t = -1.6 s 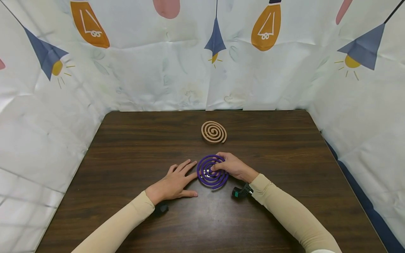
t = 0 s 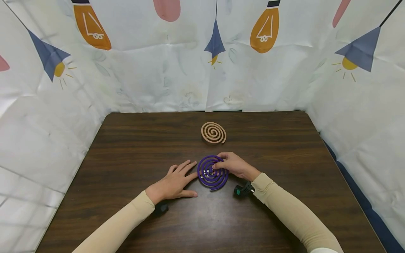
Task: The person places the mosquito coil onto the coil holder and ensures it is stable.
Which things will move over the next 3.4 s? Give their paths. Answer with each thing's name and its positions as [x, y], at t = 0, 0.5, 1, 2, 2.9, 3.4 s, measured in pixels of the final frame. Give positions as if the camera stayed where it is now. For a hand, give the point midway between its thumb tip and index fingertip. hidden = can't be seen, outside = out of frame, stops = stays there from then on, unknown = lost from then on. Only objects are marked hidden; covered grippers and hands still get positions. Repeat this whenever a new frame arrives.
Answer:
right hand: [207, 166] [206, 168] [207, 169] [207, 169] [211, 163] [217, 162]

